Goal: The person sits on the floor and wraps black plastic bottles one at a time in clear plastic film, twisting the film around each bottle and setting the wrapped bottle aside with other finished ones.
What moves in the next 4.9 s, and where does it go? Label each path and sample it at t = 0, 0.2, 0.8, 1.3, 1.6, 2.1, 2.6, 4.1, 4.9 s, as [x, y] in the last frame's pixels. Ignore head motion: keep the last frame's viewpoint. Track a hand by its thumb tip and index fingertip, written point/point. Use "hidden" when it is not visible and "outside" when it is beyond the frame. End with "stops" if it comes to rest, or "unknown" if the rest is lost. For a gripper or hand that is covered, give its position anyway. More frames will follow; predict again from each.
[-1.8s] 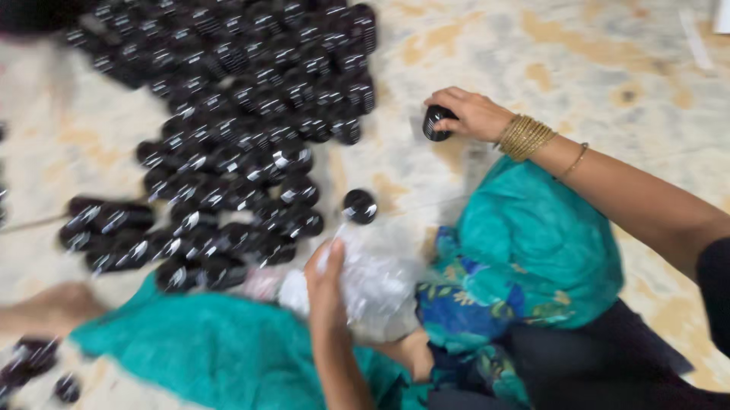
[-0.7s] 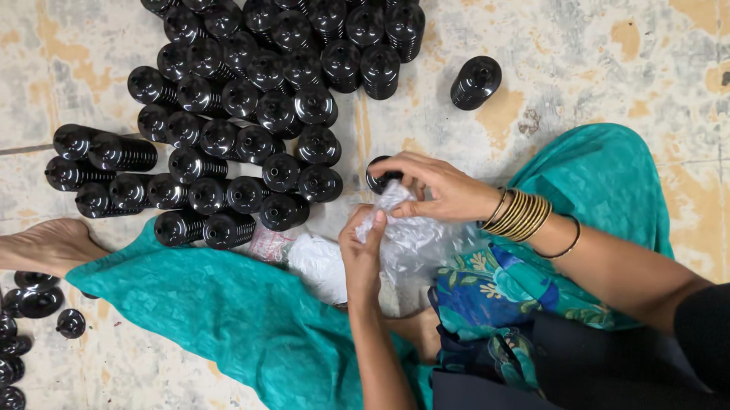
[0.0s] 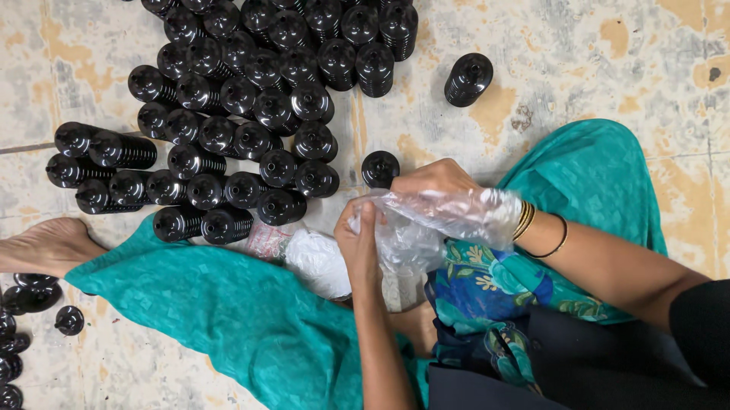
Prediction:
black ribbed plastic bottle: [380, 169] [380, 169] [380, 169] [380, 169] [380, 169] [380, 169] [380, 169] [380, 169] [390, 186]
bunch of clear plastic bags: [413, 228] [415, 238] [413, 227] [410, 230] [412, 231] [413, 229] [410, 221] [403, 214] [406, 231]
clear plastic bag: hidden hidden hidden hidden hidden hidden hidden [400, 174] [400, 194]
left hand: [373, 199]/[380, 205] [389, 201]/[383, 196] [379, 198]/[375, 191] [376, 197]/[375, 196] [376, 195]/[378, 200] [383, 195]/[375, 194] [376, 194]/[378, 197] [361, 182]/[362, 183] [368, 185]/[360, 181]
right hand: [405, 209]/[404, 200] [405, 212]/[400, 203] [397, 198]/[387, 190] [397, 197]/[390, 188] [400, 195]/[395, 188] [403, 189]/[397, 181] [402, 193]/[400, 188] [394, 159]/[388, 148] [407, 209]/[369, 161]

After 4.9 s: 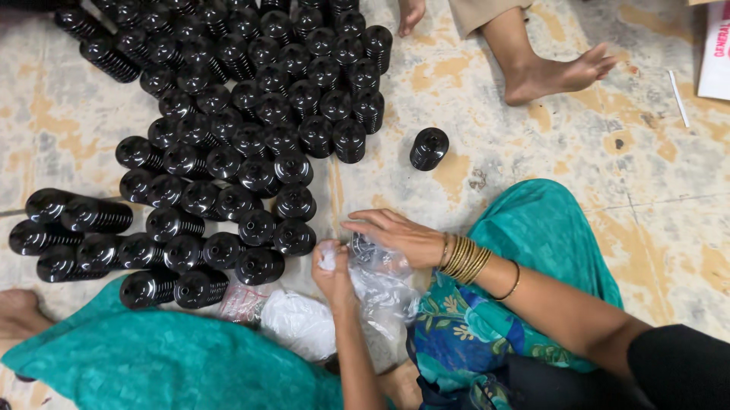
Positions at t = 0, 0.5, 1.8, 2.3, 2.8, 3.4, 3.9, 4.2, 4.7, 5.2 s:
black ribbed plastic bottle: [365, 245] [361, 210] [405, 100] [405, 100] [405, 100] hidden hidden hidden hidden hidden
black ribbed plastic bottle: [429, 149] [429, 149] [429, 149] [429, 149] [429, 149] [429, 149] [429, 149] [429, 149] [429, 149] [388, 213]
bunch of clear plastic bags: [382, 290] [390, 282] [382, 255] [381, 251] [379, 263] [376, 255] [382, 264] [385, 275] [405, 257] [408, 267]
clear plastic bag: [374, 251] [359, 214] [406, 89] [406, 89] [406, 89] hidden hidden hidden hidden hidden
left hand: [344, 247]/[337, 243] [353, 255]/[345, 240] [365, 256]/[348, 237] [353, 249]/[353, 237] [329, 253]/[350, 253] [338, 248]/[354, 253] [352, 243]/[354, 246] [354, 253]/[360, 250] [368, 217]/[369, 215] [366, 222]/[364, 221]
right hand: [382, 267]/[345, 223] [375, 214]/[358, 204] [376, 213]/[376, 212] [377, 219]/[378, 219] [373, 241]/[378, 229] [371, 246]/[365, 227] [374, 235]/[374, 231] [383, 214]/[380, 220] [394, 181]/[393, 180] [401, 194]/[397, 193]

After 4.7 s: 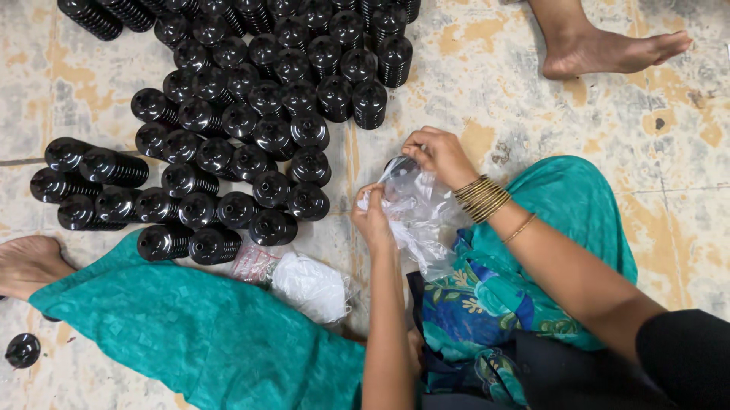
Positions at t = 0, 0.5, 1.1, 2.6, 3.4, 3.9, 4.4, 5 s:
black ribbed plastic bottle: [400, 174] [402, 183] [436, 111] [451, 39] stops
black ribbed plastic bottle: [368, 104] [368, 104] [368, 104] [368, 104] [368, 104] [368, 104] [368, 104] [378, 175]
bunch of clear plastic bags: [415, 230] [417, 241] [418, 239] [401, 248] [398, 252] [398, 252] [412, 217] [399, 208]
clear plastic bag: [407, 191] [404, 192] [431, 113] [455, 30] stops
left hand: [380, 187]/[382, 186] [378, 193]/[375, 192] [396, 210]/[387, 198] [374, 216]/[374, 208] [363, 211]/[363, 224] [367, 216]/[361, 226] [366, 181]/[367, 178] [359, 189]/[356, 189]
right hand: [409, 152]/[408, 150] [415, 166]/[411, 165] [426, 133]/[431, 100] [390, 205]/[390, 201] [385, 211]/[379, 207] [387, 205]/[386, 202] [389, 139]/[389, 138] [392, 163]/[387, 155]

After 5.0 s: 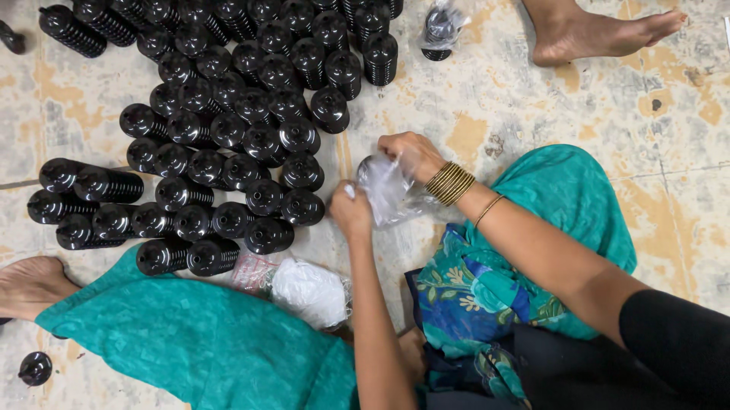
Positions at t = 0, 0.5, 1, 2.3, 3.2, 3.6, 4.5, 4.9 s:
black ribbed plastic bottle: [375, 174] [386, 177] [435, 20] [433, 46] stops
black ribbed plastic bottle: [380, 59] [380, 59] [380, 59] [390, 160] stops
bunch of clear plastic bags: [399, 205] [422, 227] [427, 234] [411, 225] [343, 220] [355, 215] [344, 225] [318, 251]
clear plastic bag: [384, 182] [389, 187] [431, 24] [435, 40] stops
left hand: [359, 188]/[355, 188] [376, 201]/[367, 193] [386, 200]/[379, 206] [383, 228]/[370, 205] [336, 241]/[322, 226] [333, 242]/[321, 229] [324, 232]/[352, 235] [315, 250]/[319, 246]
right hand: [390, 160]/[384, 153] [392, 184]/[376, 152] [413, 61]/[417, 9] [388, 188]/[377, 160] [383, 242]/[361, 171] [396, 213]/[388, 205] [380, 261]/[365, 258] [328, 220]/[316, 194]

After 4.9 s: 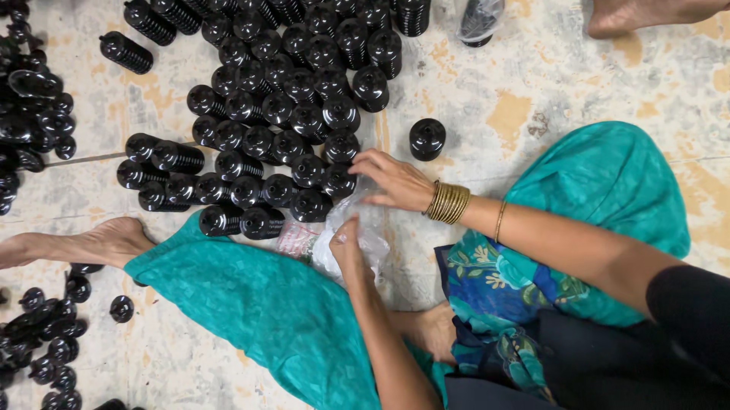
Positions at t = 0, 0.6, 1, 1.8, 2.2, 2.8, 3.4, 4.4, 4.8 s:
bunch of clear plastic bags: [356, 228] [377, 217] [373, 227] [416, 228] [414, 222] [416, 219] [414, 222] [436, 232] [422, 186]
clear plastic bag: hidden hidden hidden hidden hidden hidden hidden [462, 175] [428, 151]
left hand: [353, 226]/[357, 223] [347, 215]/[378, 220] [341, 229]/[342, 225] [396, 203]/[401, 201] [394, 207]/[380, 188] [388, 207]/[387, 206] [390, 197]/[390, 212] [441, 195]/[446, 188] [405, 152]/[404, 149]
right hand: [367, 196]/[356, 171] [404, 243]/[388, 239] [419, 202]/[408, 182] [411, 197]/[393, 166] [405, 200]/[402, 192] [410, 179]/[405, 179] [409, 196]/[404, 192] [452, 130]/[447, 140] [434, 120]/[434, 118]

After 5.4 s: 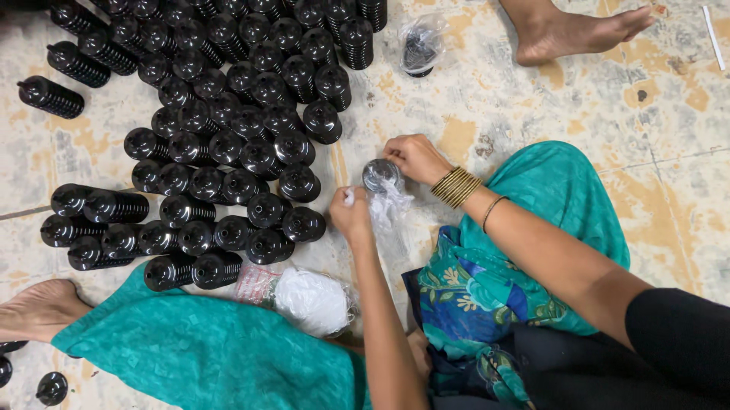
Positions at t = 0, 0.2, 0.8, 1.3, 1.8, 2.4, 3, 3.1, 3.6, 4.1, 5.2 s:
black ribbed plastic bottle: [381, 178] [388, 186] [396, 200] [398, 194] [400, 56] stops
black ribbed plastic bottle: [322, 121] [322, 121] [322, 121] [322, 121] [322, 121] [371, 189] stops
bunch of clear plastic bags: [382, 211] [385, 223] [401, 237] [398, 222] [383, 269] [371, 236] [363, 262] [368, 269] [372, 273] [374, 274] [369, 278]
clear plastic bag: [387, 188] [394, 195] [402, 209] [399, 201] [403, 54] stops
clear plastic bag: hidden hidden hidden hidden hidden hidden [404, 195] [395, 211] [386, 230] [381, 240] [372, 225]
left hand: [361, 187]/[358, 186] [368, 198]/[364, 196] [383, 215]/[373, 210] [380, 206]/[368, 197] [378, 262]/[367, 243] [372, 248]/[350, 222] [362, 249]/[355, 228] [366, 244]/[358, 228] [353, 236]/[356, 238] [353, 235]/[363, 237] [344, 244]/[352, 240]
right hand: [389, 157]/[387, 155] [398, 166]/[394, 161] [409, 185]/[399, 175] [421, 204]/[384, 169] [357, 109]/[341, 65] [373, 204]/[363, 175] [393, 190]/[384, 183] [392, 204]/[382, 199] [378, 214]/[378, 214] [375, 209]/[385, 217] [369, 225]/[371, 226]

